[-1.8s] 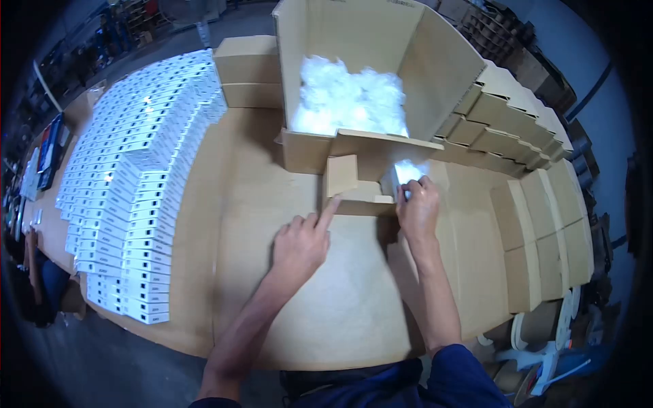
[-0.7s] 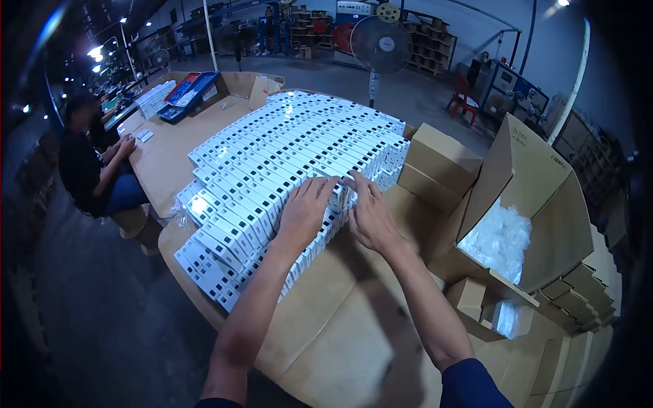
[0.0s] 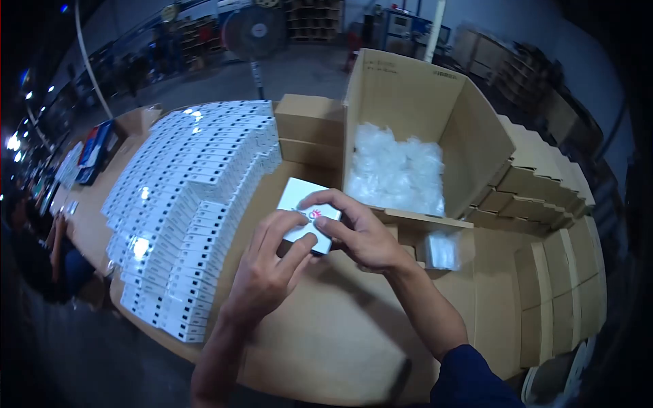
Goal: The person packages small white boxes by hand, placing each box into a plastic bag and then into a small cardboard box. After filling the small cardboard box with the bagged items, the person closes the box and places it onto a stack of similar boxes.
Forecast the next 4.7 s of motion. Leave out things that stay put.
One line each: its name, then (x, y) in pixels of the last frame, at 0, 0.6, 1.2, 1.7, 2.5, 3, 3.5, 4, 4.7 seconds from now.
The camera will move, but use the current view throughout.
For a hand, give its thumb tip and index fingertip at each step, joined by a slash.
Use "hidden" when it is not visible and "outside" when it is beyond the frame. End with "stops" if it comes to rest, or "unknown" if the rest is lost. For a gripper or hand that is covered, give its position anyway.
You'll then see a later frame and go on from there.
small white box with logo: (309, 214) (447, 164) (444, 166) (434, 164) (465, 193) (435, 324) (421, 331) (438, 325) (418, 338)
clear plastic bag: hidden hidden hidden hidden (441, 203) (400, 318) (397, 346) (391, 350) (386, 359)
left hand: (301, 253)/(310, 236) (364, 208)/(362, 203) (381, 204)/(385, 200) (383, 217)/(389, 207) (448, 215)/(443, 197) (392, 264)/(390, 255) (397, 342)/(394, 336) (394, 360)/(385, 345) (391, 360)/(383, 340)
right hand: (316, 220)/(305, 210) (445, 179)/(439, 172) (439, 182)/(432, 173) (427, 179)/(422, 166) (447, 219)/(451, 218) (420, 343)/(418, 344) (408, 347)/(405, 342) (435, 342)/(430, 334) (411, 355)/(419, 346)

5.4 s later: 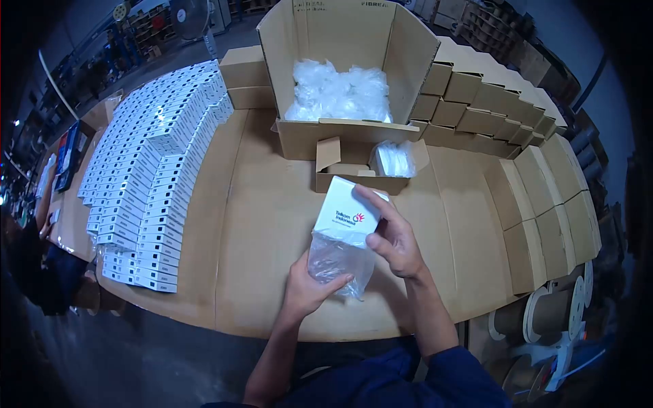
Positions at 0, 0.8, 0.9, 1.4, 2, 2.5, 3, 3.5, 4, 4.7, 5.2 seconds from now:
small white box with logo: (349, 214) (324, 229) (332, 229) (335, 254) (348, 254) (339, 252) (342, 259) (337, 244) (378, 155) (376, 155) (375, 159)
clear plastic bag: (340, 264) (325, 261) (330, 259) (335, 250) (349, 252) (336, 252) (342, 260) (337, 245) (378, 156) stops
left hand: (350, 276)/(336, 249) (300, 245)/(311, 235) (301, 244)/(316, 237) (300, 241)/(316, 223) (333, 253)/(330, 234) (313, 244)/(325, 242) (321, 254)/(327, 240) (327, 252)/(322, 227) (309, 209)/(320, 175) (309, 205)/(321, 169) (310, 213)/(317, 172)
right hand: (363, 243)/(355, 193) (354, 248)/(358, 228) (353, 243)/(357, 231) (363, 248)/(362, 243) (381, 235)/(384, 237) (358, 263)/(352, 252) (355, 265)/(356, 249) (361, 254)/(359, 243) (394, 171)/(399, 167) (381, 167)/(384, 158) (384, 178)/(386, 171)

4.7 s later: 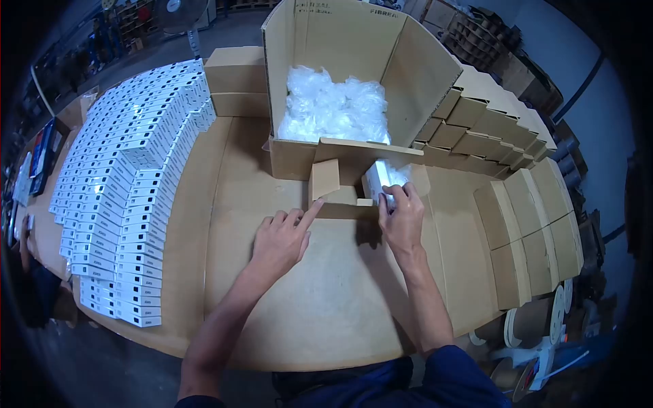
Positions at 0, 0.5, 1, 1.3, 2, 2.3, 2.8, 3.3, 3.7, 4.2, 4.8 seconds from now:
small white box with logo: hidden hidden (137, 179) (140, 154) (176, 149) (348, 100) (387, 91) (375, 87) (359, 76) (401, 72) (416, 222)
clear plastic bag: hidden hidden hidden hidden hidden hidden hidden (334, 96) (333, 85) (369, 81) (375, 255)
left hand: (304, 235)/(321, 199) (305, 243)/(316, 202) (143, 186)/(126, 160) (136, 167)/(127, 142) (173, 184)/(172, 162) (296, 125)/(316, 102) (293, 147)/(296, 145) (329, 78)/(328, 75) (346, 51)/(341, 45) (369, 58)/(362, 37) (374, 221)/(393, 188)
right hand: (384, 197)/(387, 188) (385, 208)/(386, 198) (203, 191)/(188, 159) (165, 154)/(145, 129) (201, 157)/(194, 129) (356, 110)/(342, 104) (386, 107)/(378, 100) (358, 108)/(363, 91) (350, 89)/(350, 86) (384, 82)/(389, 86) (392, 255)/(398, 251)

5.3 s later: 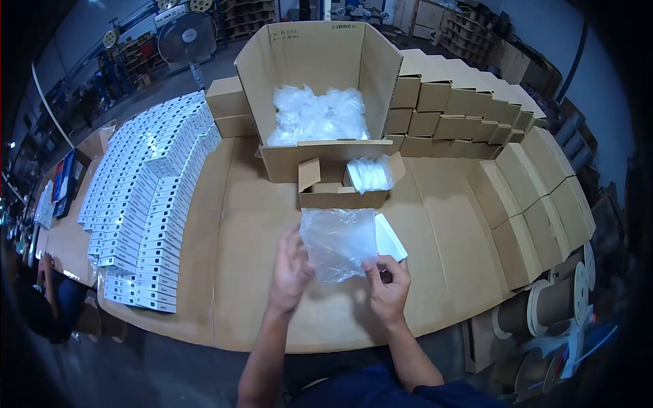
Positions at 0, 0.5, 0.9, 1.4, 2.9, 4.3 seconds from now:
small white box with logo: (386, 241) (377, 248) (368, 225) (347, 255) (325, 271) (328, 269)
clear plastic bag: (339, 244) (329, 262) (340, 283) (334, 280) (321, 267) (325, 266)
left hand: (308, 255)/(302, 229) (345, 284)/(328, 258) (344, 298)/(336, 278) (342, 298)/(329, 275) (286, 269)/(305, 257) (300, 259)/(311, 264)
right hand: (362, 263)/(366, 262) (367, 275)/(364, 266) (384, 243)/(412, 222) (362, 247)/(372, 231) (356, 263)/(354, 256) (339, 289)/(331, 273)

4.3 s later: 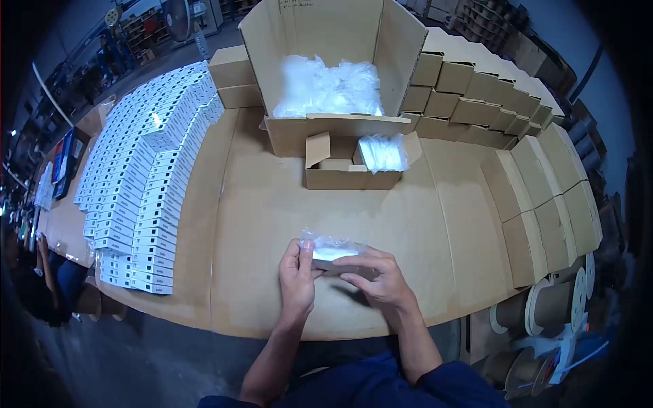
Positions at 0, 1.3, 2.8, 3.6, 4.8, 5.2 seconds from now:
small white box with logo: (336, 256) (391, 162) (356, 154) stops
clear plastic bag: (333, 253) (388, 160) (358, 153) stops
small white box with logo: hidden hidden hidden (153, 152) (163, 132) (319, 78)
left hand: (305, 242)/(317, 248) (340, 208)/(336, 187) (333, 209)/(351, 182) (235, 187)/(231, 187) (156, 157)/(154, 139) (259, 101)/(274, 87)
right hand: (346, 278)/(339, 260) (412, 184)/(419, 179) (360, 158)/(368, 160) (276, 147)/(278, 157) (177, 130)/(182, 112) (326, 84)/(312, 86)

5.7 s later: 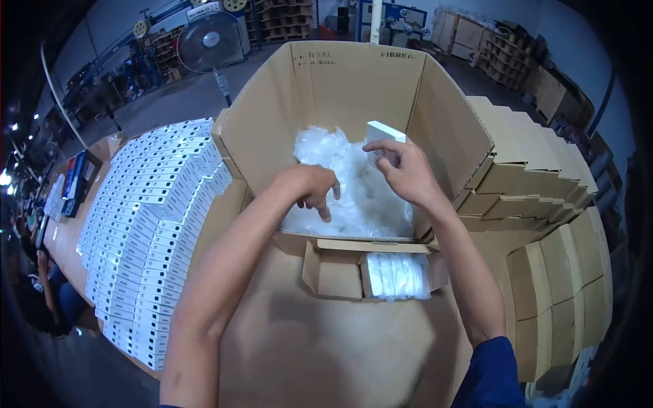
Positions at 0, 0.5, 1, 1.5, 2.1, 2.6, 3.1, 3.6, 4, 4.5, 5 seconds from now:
small white box with logo: (385, 146) (403, 146) (385, 313) (358, 375) (363, 365) (370, 365) (368, 366) (363, 374) (378, 372) (376, 371) (359, 392)
clear plastic bag: hidden (353, 152) (344, 343) (318, 391) (327, 386) (328, 381) (324, 371) (329, 387) (341, 367) (325, 385) (340, 398)
left hand: (325, 216)/(321, 206) (338, 158)/(333, 162) (342, 362)/(334, 336) (294, 372)/(316, 374) (327, 395)/(327, 374) (329, 386)/(320, 367) (274, 382)/(252, 356) (319, 376)/(306, 363) (327, 381)/(325, 366) (338, 397)/(330, 380) (346, 403)/(337, 382)
right hand: (381, 161)/(369, 150) (372, 168)/(383, 149) (345, 356)/(360, 355) (344, 400)/(345, 396) (346, 390)/(350, 386) (344, 388)/(351, 380) (349, 392)/(356, 385) (352, 395)/(356, 392) (365, 386)/(361, 381) (367, 395)/(364, 385) outside

